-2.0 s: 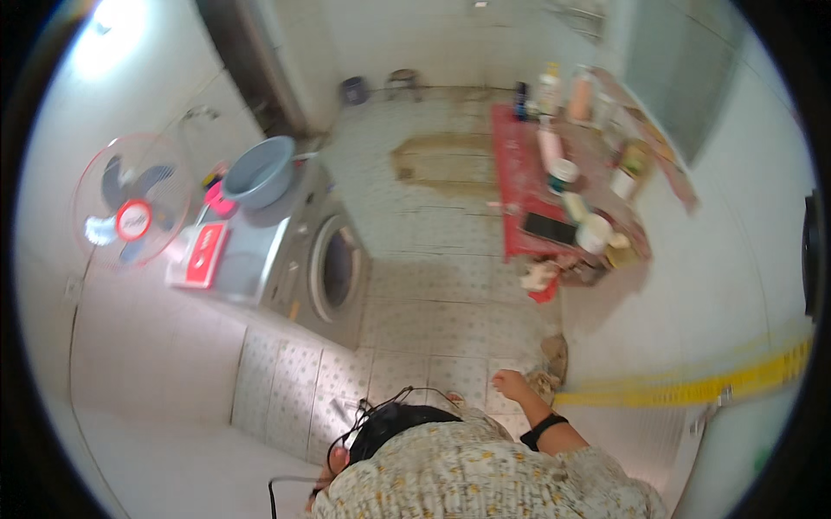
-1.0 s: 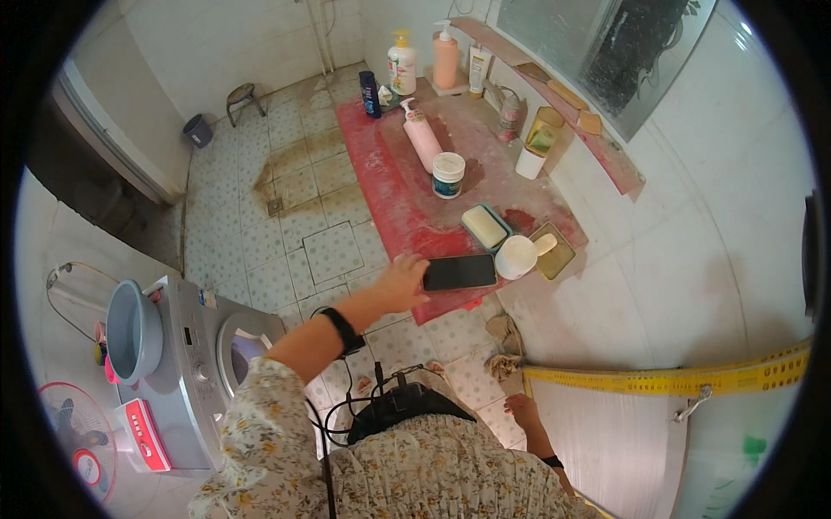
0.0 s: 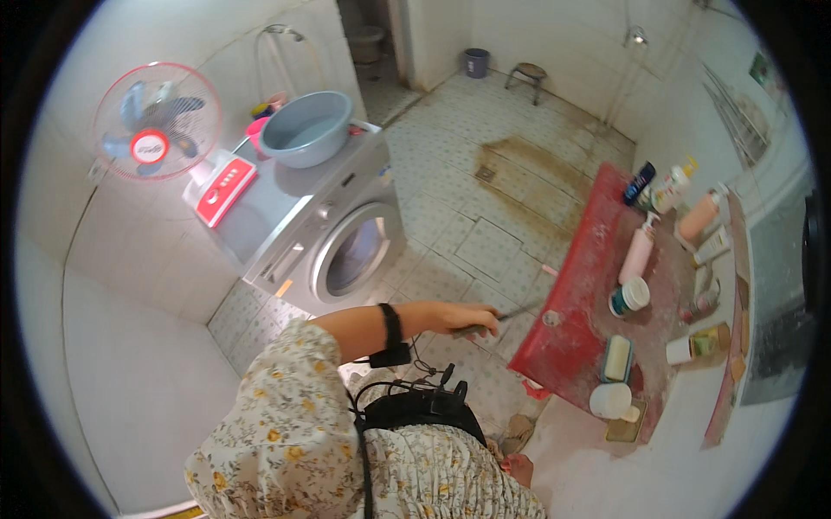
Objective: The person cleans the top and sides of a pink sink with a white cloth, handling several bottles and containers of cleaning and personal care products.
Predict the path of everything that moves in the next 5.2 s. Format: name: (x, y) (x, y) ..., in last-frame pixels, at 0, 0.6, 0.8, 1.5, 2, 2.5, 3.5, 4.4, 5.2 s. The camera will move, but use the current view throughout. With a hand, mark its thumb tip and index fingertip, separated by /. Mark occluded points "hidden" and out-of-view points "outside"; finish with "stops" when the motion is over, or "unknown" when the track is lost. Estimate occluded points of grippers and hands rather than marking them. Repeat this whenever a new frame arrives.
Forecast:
black smartphone: (500, 318) (244, 225) (240, 226) (241, 226) (233, 228) stops
white cream jar: (610, 401) (610, 401) (610, 401) (610, 401) (610, 401) (610, 401) (617, 402) (588, 238) (495, 147)
left hand: (495, 322)/(499, 325) (247, 235)/(241, 231) (247, 238)/(231, 231) (247, 242)/(228, 229) (302, 223)/(302, 208) (447, 188)/(456, 184) (512, 160)/(516, 162) (536, 183)/(568, 177) (486, 168)/(502, 123)
right hand: (507, 450)/(511, 459) (505, 415)/(490, 415) (490, 408)/(482, 412) (487, 420)/(483, 425) (486, 401)/(486, 412) (477, 401)/(475, 403) (600, 409)/(633, 416) (564, 254)/(618, 246) (500, 180)/(531, 153)

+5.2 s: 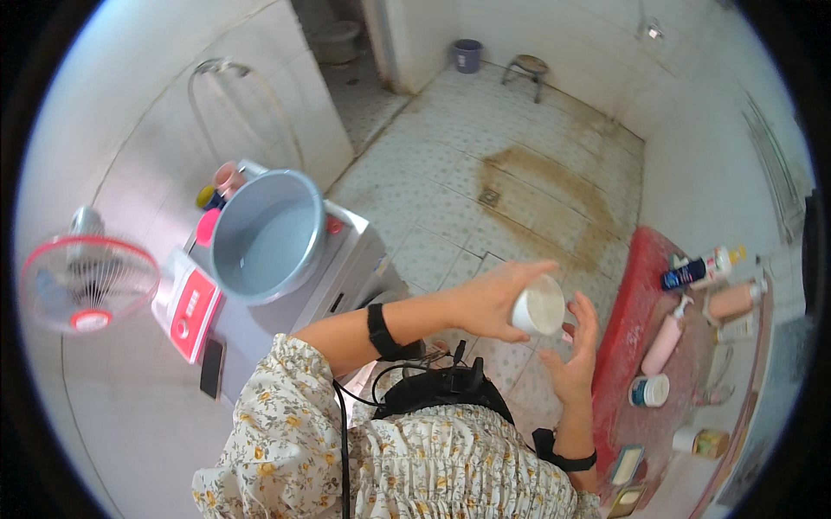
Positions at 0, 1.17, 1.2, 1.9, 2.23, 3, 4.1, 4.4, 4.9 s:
white cream jar: (539, 306) (244, 369) (240, 369) hidden hidden hidden hidden hidden (243, 383)
metal tin with small soap bar: (626, 502) (626, 502) (626, 502) (626, 502) (626, 502) (617, 493) (575, 416) (531, 387) (431, 363)
left hand: (521, 332)/(551, 260) (257, 374)/(215, 364) (254, 374)/(213, 364) (382, 259)/(405, 249) (456, 258)/(481, 259) (428, 212)/(432, 211) (583, 388)/(582, 390) (522, 361)/(520, 362) (407, 349)/(414, 349)
right hand: (538, 345)/(581, 296) (555, 351)/(557, 338) (555, 351)/(557, 338) (557, 417)/(563, 409) (578, 502)/(579, 497) (601, 507)/(599, 504) (603, 468)/(620, 465) (605, 483)/(640, 472) (625, 461)/(652, 450)

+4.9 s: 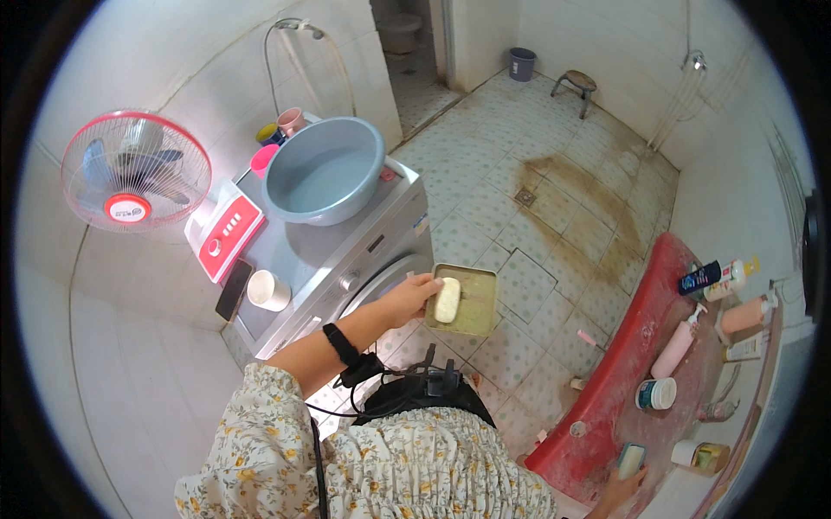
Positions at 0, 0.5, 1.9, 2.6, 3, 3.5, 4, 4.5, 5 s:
metal tin with small soap bar: (461, 300) (345, 272) (248, 333) (257, 324) (252, 321) stops
blue soap dish with soap: (630, 462) (581, 360) (320, 263) (318, 262) (312, 259) (300, 258) (294, 250) stops
left hand: (442, 281)/(447, 286) (331, 271)/(342, 264) (248, 344)/(255, 338) (268, 344)/(253, 340) (264, 342)/(250, 339) (262, 349)/(245, 342) (344, 321)/(347, 310) (465, 287)/(469, 281) (562, 241)/(565, 239)
right hand: (621, 466)/(649, 459) (572, 380)/(611, 343) (335, 278)/(321, 237) (333, 276)/(321, 237) (324, 273)/(317, 234) (309, 279)/(307, 234) (444, 281)/(444, 274) (588, 325)/(586, 320) (643, 335)/(640, 332)

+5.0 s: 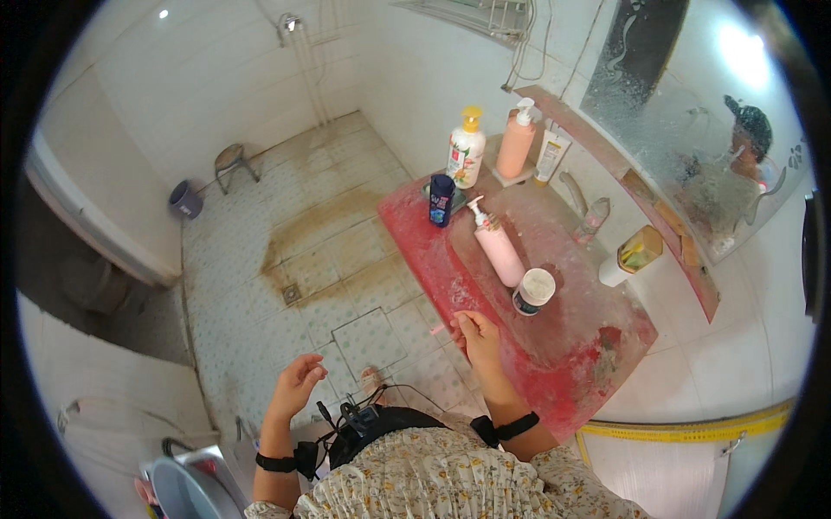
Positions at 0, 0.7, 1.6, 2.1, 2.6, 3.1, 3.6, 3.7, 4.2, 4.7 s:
dark blue shampoo bottle: (441, 200) (448, 199) (345, 173) (340, 167) (304, 164) (335, 148) (358, 127) (357, 125) (327, 99) (238, 191)
white bottle with yellow pump: (465, 152) (465, 152) (465, 152) (465, 152) (476, 157) (484, 146) (332, 248) (310, 241) (178, 153) (76, 252)
left hand: (319, 368)/(320, 357) (278, 246)/(281, 241) (347, 217)/(357, 210) (341, 188)/(349, 174) (310, 177)/(310, 168) (337, 163)/(343, 152) (360, 148)/(382, 148) (360, 147)/(383, 147) (324, 132)/(338, 144) (257, 206)/(262, 225)
right hand: (460, 314)/(456, 312) (440, 209)/(470, 184) (332, 176)/(343, 159) (396, 154)/(420, 137) (460, 156)/(501, 142) (455, 147)/(521, 139) (309, 228)/(342, 282) (288, 216)/(316, 271) (198, 125)/(150, 170) (80, 243)/(54, 251)

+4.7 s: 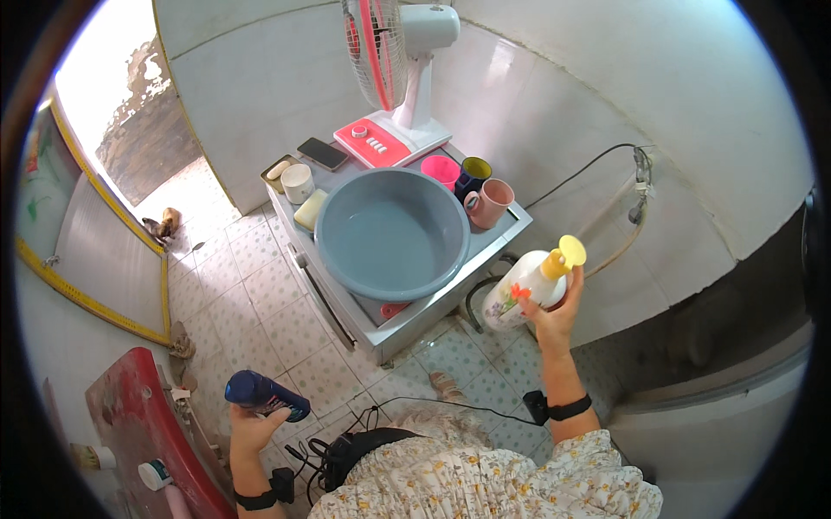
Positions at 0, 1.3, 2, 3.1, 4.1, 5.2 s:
dark blue shampoo bottle: (267, 396) (471, 231) (480, 220) stops
white bottle with yellow pump: (530, 285) (523, 190) (517, 197) stops
pink pump bottle: (178, 502) (178, 502) (178, 502) (178, 502) (178, 497) (136, 484)
left hand: (285, 408)/(265, 384) (473, 246)/(460, 236) (492, 265)/(468, 257) outside unknown
right hand: (522, 296)/(571, 254) (513, 205)/(532, 170) (528, 202)/(545, 170) (271, 437)/(268, 437) (193, 516)/(174, 517) (136, 493)/(113, 468)

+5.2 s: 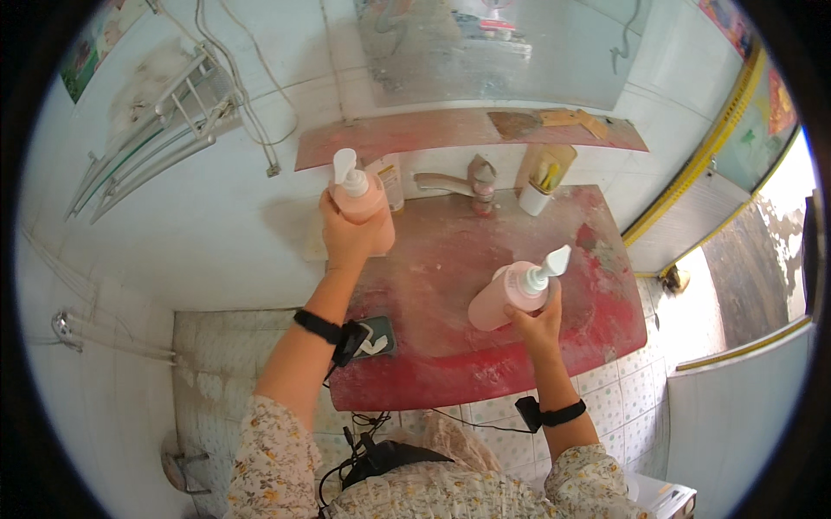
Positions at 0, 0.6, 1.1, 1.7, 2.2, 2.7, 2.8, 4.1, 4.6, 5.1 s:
pink pump bottle: (509, 293) (589, 491) outside hidden hidden hidden hidden hidden hidden hidden
peach pump bottle: (362, 208) (461, 444) outside hidden hidden hidden hidden hidden hidden hidden
left hand: (378, 207)/(327, 183) (453, 451)/(443, 366) outside unknown
right hand: (506, 307)/(538, 266) (603, 516)/(635, 471) outside unknown

